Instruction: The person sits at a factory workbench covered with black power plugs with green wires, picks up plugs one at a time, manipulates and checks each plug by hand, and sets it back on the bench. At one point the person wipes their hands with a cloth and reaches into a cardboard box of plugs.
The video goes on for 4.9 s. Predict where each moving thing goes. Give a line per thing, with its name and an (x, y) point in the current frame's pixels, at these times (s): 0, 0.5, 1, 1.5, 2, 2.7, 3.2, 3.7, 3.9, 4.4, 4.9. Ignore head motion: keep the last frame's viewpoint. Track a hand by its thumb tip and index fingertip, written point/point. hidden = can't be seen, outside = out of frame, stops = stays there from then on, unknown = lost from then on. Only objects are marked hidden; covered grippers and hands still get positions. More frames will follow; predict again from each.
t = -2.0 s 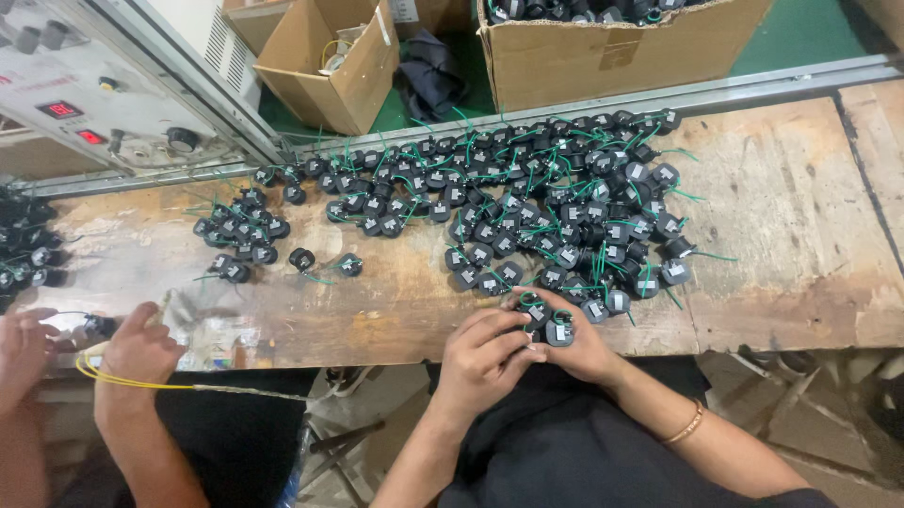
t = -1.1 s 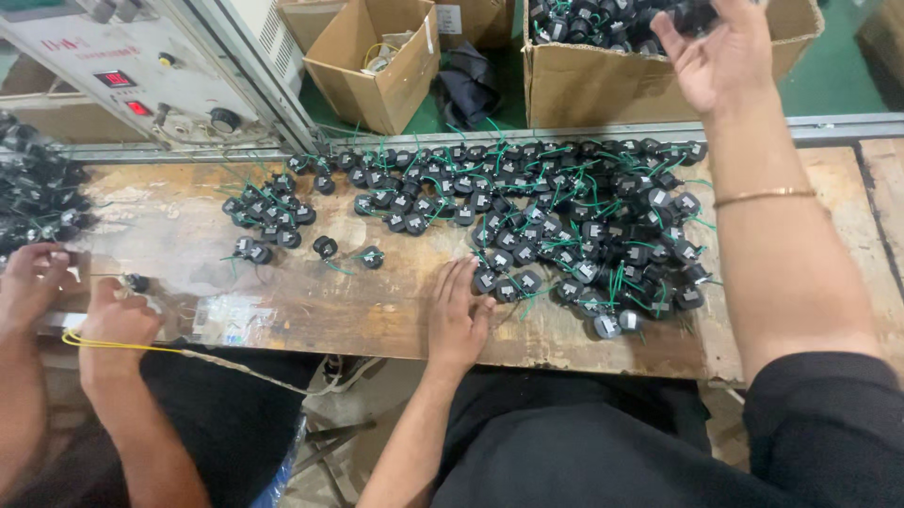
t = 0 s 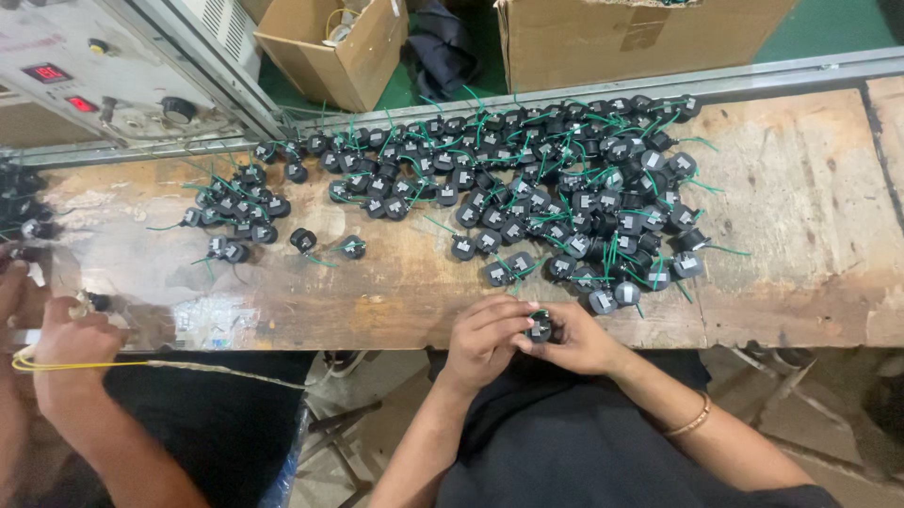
bunch of black plugs with green wires: (540, 326) (537, 339) (538, 321) (537, 327) (540, 328) (538, 320) (548, 316) (533, 332) (557, 315) (562, 320) (554, 326)
black plug with green wire: (463, 248) (463, 248) (538, 318) (536, 328) hidden hidden hidden hidden hidden hidden hidden
black plug with green wire: (487, 241) (487, 241) (487, 241) (487, 241) (477, 243) (533, 320) (546, 316) (527, 333) (558, 315) hidden hidden
black plug with green wire: (497, 274) (497, 274) (497, 274) (497, 274) (497, 274) (497, 274) (497, 274) (497, 274) (498, 274) (463, 294) (541, 323)
left hand: (533, 338)/(525, 323) (450, 242)/(430, 233) (519, 302)/(516, 290) (527, 314)/(510, 300) (470, 251)/(479, 240) (517, 322)/(521, 311) (521, 319)/(527, 304) (527, 317)/(501, 305) (506, 295)/(495, 280) (478, 300)/(462, 293) (517, 322)/(515, 315)
right hand: (524, 352)/(519, 330) (517, 353)/(516, 338) (526, 340)/(524, 287) (524, 343)/(522, 307) (529, 334)/(515, 315) (531, 342)/(525, 299) (538, 335)/(530, 302) (523, 352)/(522, 319) (541, 341)/(544, 310) (531, 339)/(532, 310) (531, 346)/(531, 314)

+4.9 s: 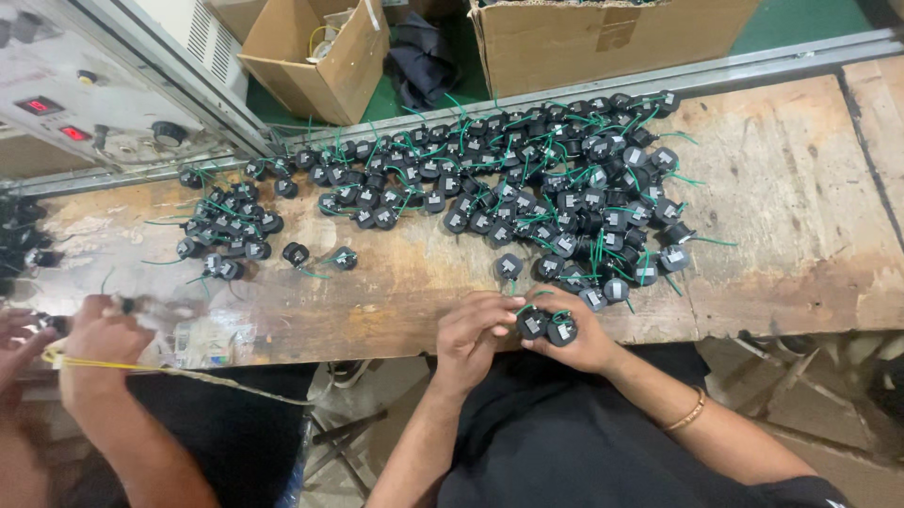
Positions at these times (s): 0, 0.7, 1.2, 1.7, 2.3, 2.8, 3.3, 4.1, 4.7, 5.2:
bunch of black plugs with green wires: (548, 326) (545, 326) (544, 330) (538, 340) (559, 303) (547, 306) (549, 311) (549, 294) (545, 303) (545, 303)
black plug with green wire: (508, 267) (508, 267) (508, 267) (508, 267) (481, 292) (522, 318) (524, 324) hidden hidden hidden
black plug with green wire: (456, 222) (456, 222) (456, 222) (456, 222) (456, 222) (456, 222) (456, 222) (491, 318) (525, 323) (535, 330)
left hand: (511, 323)/(508, 316) (508, 321)/(510, 311) (501, 325)/(504, 310) (519, 323)/(500, 324) (478, 289)/(484, 278) (514, 295)/(511, 287) (521, 311)/(497, 300) (490, 299)/(487, 286) (519, 319)/(500, 313) (493, 211)/(487, 196)
right hand: (528, 347)/(526, 315) (526, 343)/(521, 310) (524, 347)/(519, 317) (523, 353)/(512, 322) (561, 313)/(543, 287) (540, 322)/(531, 279) (535, 333)/(531, 294) (557, 314)/(544, 274) (537, 328)/(543, 286) (551, 313)/(533, 270)

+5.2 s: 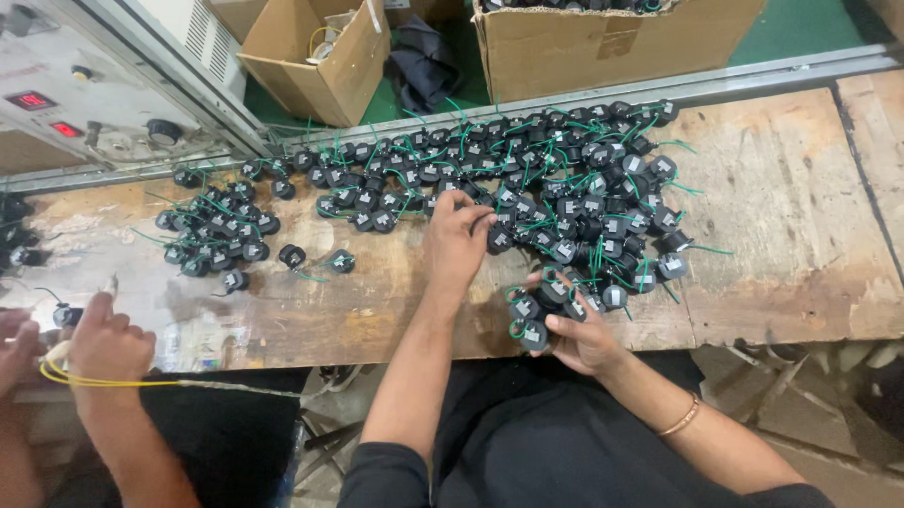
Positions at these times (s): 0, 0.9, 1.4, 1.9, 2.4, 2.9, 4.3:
bunch of black plugs with green wires: (542, 309) (531, 305) (542, 307) (549, 306) (564, 288) outside hidden
black plug with green wire: hidden hidden hidden hidden (485, 231) (485, 231) (524, 314)
left hand: (491, 216)/(486, 201) (505, 273)/(497, 254) (513, 315)/(523, 296) (533, 303)/(523, 296) (471, 270)/(467, 261) (492, 266)/(475, 223) (526, 297)/(503, 294)
right hand: (548, 319)/(531, 276) (551, 321)/(524, 270) (529, 331)/(530, 271) (526, 332)/(536, 269) (556, 313)/(569, 237) (589, 2)/outside (515, 332)/(514, 309)

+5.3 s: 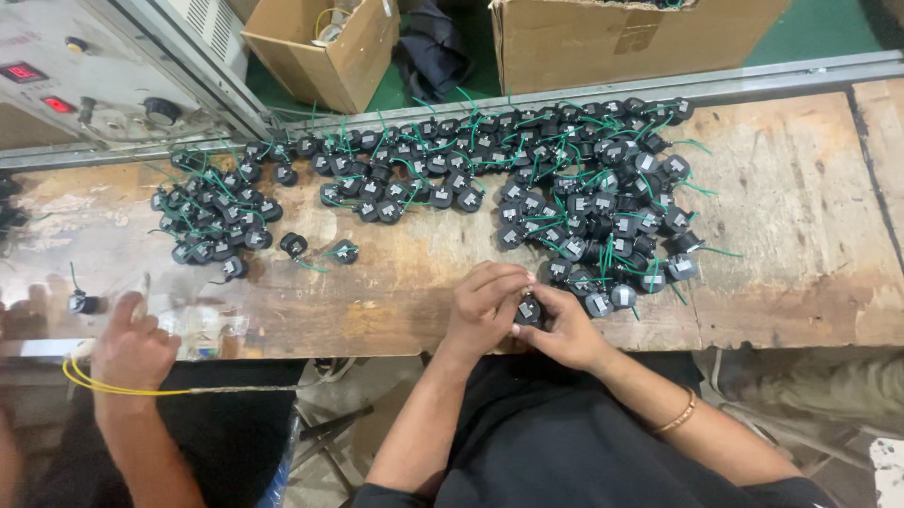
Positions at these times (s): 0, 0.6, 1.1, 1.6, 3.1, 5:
black plug with green wire: (469, 199) (469, 199) (441, 265) (437, 288) (516, 322) hidden
left hand: (520, 289)/(525, 280) (502, 245)/(486, 231) (463, 261)/(450, 243) (445, 314)/(449, 292) (519, 318)/(500, 302) (455, 281)/(451, 278)
right hand: (516, 331)/(513, 294) (512, 333)/(513, 307) (521, 311)/(512, 293) (520, 318)/(513, 290) (527, 331)/(511, 307) (423, 56)/(411, 26)

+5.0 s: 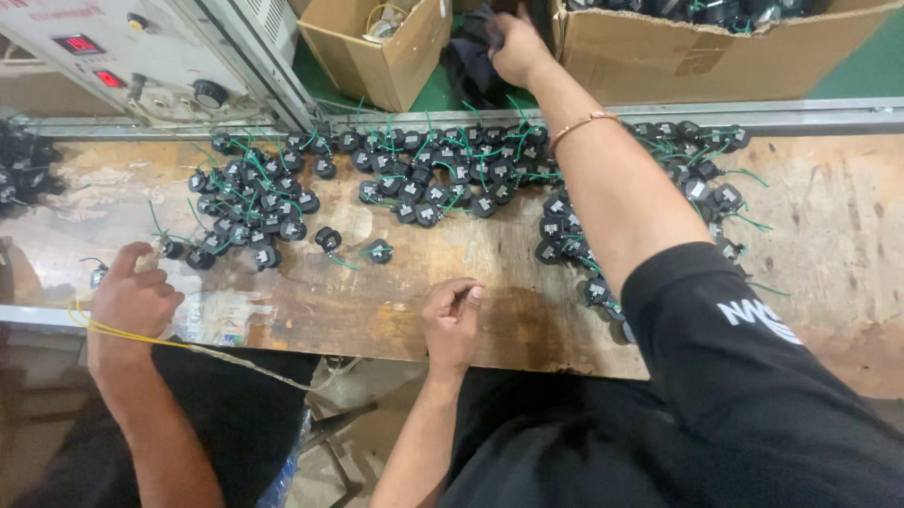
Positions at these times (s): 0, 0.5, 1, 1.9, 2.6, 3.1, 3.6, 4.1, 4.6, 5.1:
dark cloth: (477, 59) (456, 55) (576, 265) (498, 269) (536, 310) (441, 21) (459, 50) stops
small cluster of black plugs: hidden hidden (453, 204) (453, 204) (453, 204) (453, 204) (444, 202) (551, 290) (541, 277) (541, 277)
black plug with green wire: hidden hidden hidden hidden hidden hidden hidden hidden (520, 297) (537, 347)
left hand: (481, 290)/(477, 286) (471, 290)/(455, 267) (591, 328)/(586, 275) (500, 275)/(513, 261) (542, 327)/(547, 306) (486, 52)/outside (471, 200)/(448, 173) (564, 287)/(557, 254) (498, 323)/(513, 304) (526, 323)/(522, 313)
right hand: (471, 59)/(462, 28) (479, 73)/(478, 58) (585, 313)/(554, 285) (578, 369)/(561, 290) (549, 429)/(521, 335) (535, 380)/(515, 346) (528, 372)/(513, 352) (546, 354)/(537, 344) (544, 387)/(535, 373) (535, 378)/(523, 325)

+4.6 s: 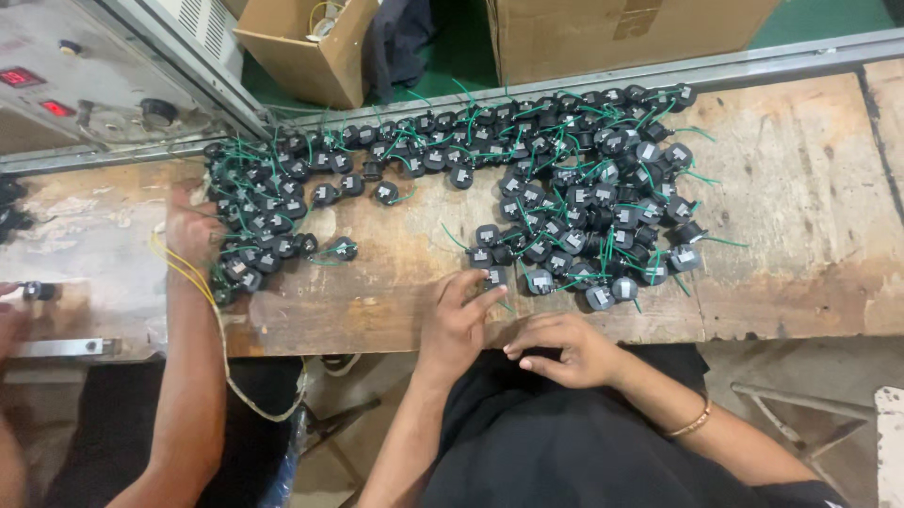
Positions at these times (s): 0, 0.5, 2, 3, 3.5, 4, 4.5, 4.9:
black plug with green wire: (493, 278) (514, 325) (532, 319) (527, 339) (530, 339) (539, 339) (541, 322) (530, 341)
cluster of black plugs with green wires: (268, 258) (268, 258) (268, 258) (382, 231) (470, 253) stops
black plug with green wire: hidden hidden hidden hidden hidden (422, 249) (523, 318) (511, 336)
left hand: (475, 306)/(487, 286) (500, 303)/(494, 294) (519, 320)/(509, 311) (412, 242)/(358, 218) (473, 265)/(444, 226) (436, 242)/(420, 235) (502, 305)/(496, 296) (527, 331)/(502, 326)
right hand: (525, 363)/(514, 351) (517, 356)/(501, 305) (526, 338)/(518, 316) (521, 349)/(506, 341) (521, 350)/(510, 344) (527, 354)/(516, 351) (530, 349)/(527, 295) (514, 353)/(520, 323)

